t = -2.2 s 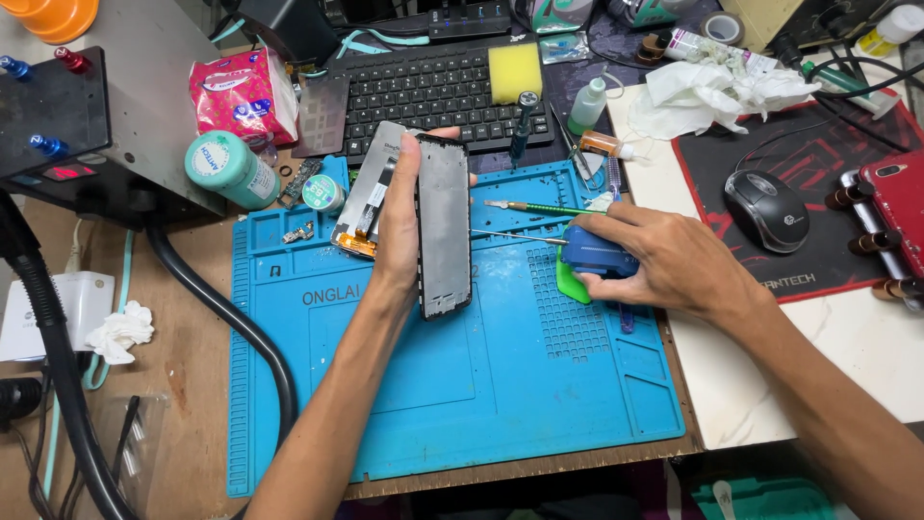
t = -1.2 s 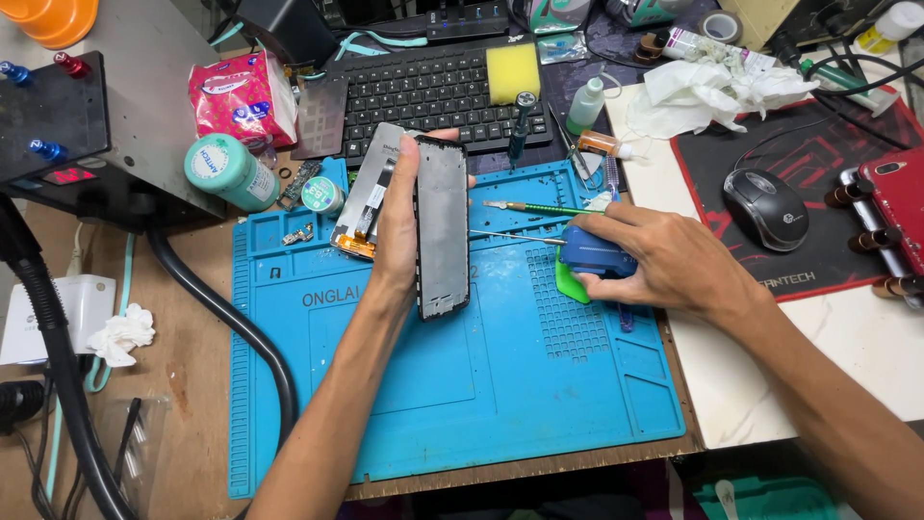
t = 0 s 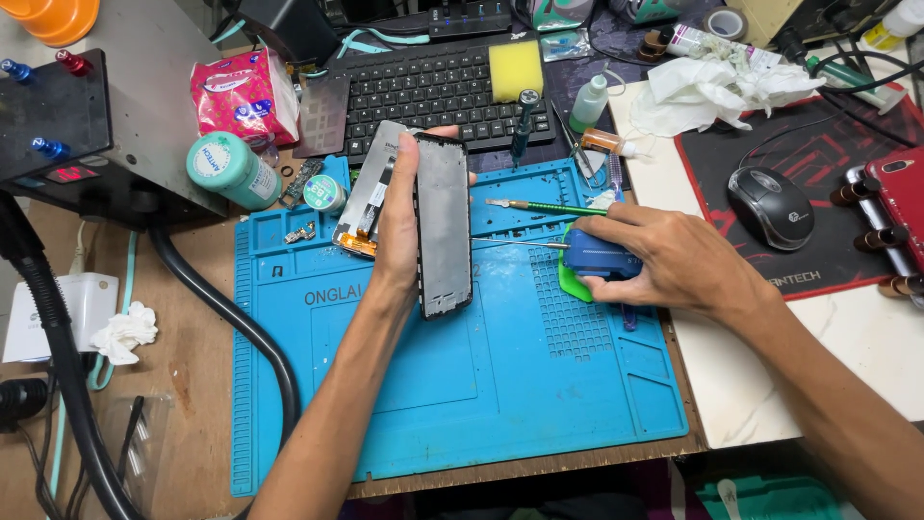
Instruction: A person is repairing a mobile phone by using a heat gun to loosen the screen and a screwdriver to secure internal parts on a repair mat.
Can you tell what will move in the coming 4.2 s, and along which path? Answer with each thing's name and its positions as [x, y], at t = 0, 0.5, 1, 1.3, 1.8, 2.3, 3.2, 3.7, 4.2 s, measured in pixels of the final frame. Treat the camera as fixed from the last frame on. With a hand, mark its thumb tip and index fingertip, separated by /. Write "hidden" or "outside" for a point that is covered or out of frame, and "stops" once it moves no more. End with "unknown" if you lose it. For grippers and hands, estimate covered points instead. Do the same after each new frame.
left hand: [397, 143]/[456, 129] [395, 142]/[454, 127] [392, 142]/[454, 126] [392, 142]/[453, 124] [392, 142]/[454, 124] [405, 148]/[455, 128] [418, 143]/[463, 130] [396, 142]/[453, 127] [384, 139]/[444, 124]

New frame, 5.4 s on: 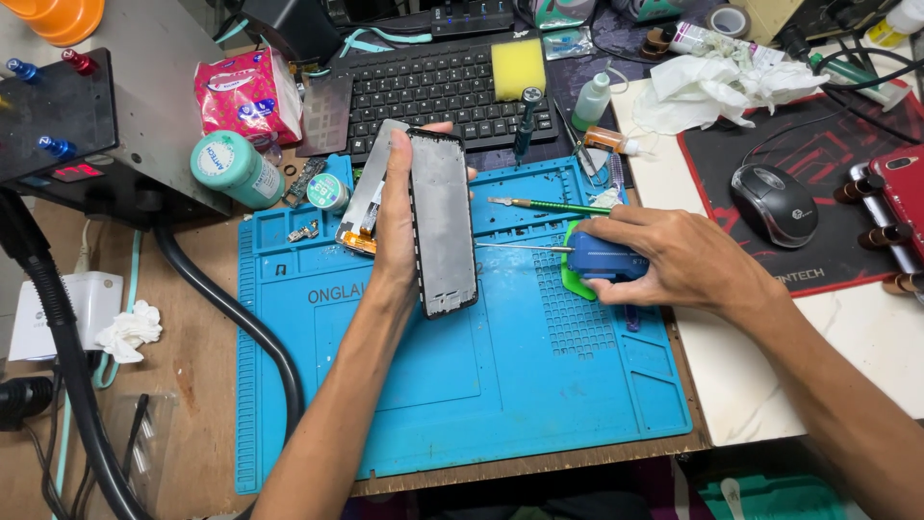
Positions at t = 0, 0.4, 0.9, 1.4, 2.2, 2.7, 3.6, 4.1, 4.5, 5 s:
phone frame with silver plate: [443, 222] [447, 225] [458, 233] [459, 235] [460, 236] [460, 234] [490, 271] stops
blue rotary glue remover tool: [606, 257] [606, 250] [620, 231] [631, 221] [628, 222] [625, 228] [630, 219] [629, 224] stops
left hand: [390, 139]/[450, 123] [397, 142]/[456, 127] [417, 140]/[478, 141] [442, 145]/[489, 145] [450, 147]/[495, 147] [441, 144]/[491, 143] [488, 195]/[480, 195] [492, 195]/[495, 179] [494, 200]/[494, 194] [485, 200]/[487, 202]
right hand: [585, 284]/[580, 234] [588, 274]/[584, 226] [598, 263]/[596, 200] [607, 248]/[614, 187] [605, 252]/[609, 189] [603, 257]/[604, 197] [608, 248]/[610, 189] [607, 247]/[606, 190] [604, 255]/[606, 193] [605, 255]/[604, 192]

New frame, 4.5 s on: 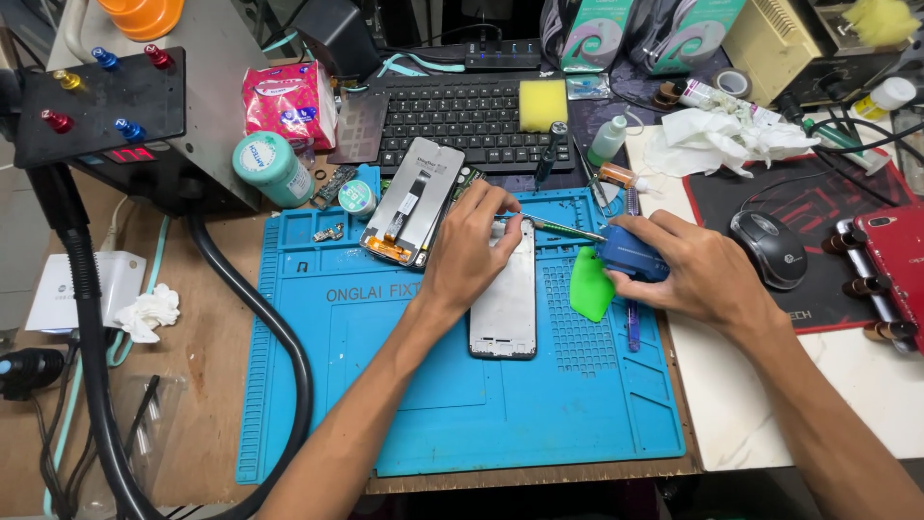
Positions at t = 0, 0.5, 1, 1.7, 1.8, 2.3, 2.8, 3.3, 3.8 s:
blue rotary glue remover tool: [632, 254] [632, 254] [636, 263] [641, 287] [643, 288] [663, 282] [651, 260] [697, 205] [688, 224]
left hand: [514, 219]/[516, 213] [507, 218]/[509, 220] [532, 239]/[515, 240] [517, 313]/[516, 320] [515, 319]/[517, 324] [473, 319]/[474, 325] [507, 271]/[504, 266] [507, 199]/[513, 196] [524, 203]/[505, 208]
right hand: [611, 279]/[617, 223] [612, 280]/[615, 221] [619, 285]/[615, 230] [620, 304]/[611, 259] [620, 306]/[612, 260] [641, 301]/[635, 255] [628, 282]/[627, 230] [662, 214]/[699, 165] [660, 218]/[696, 185]

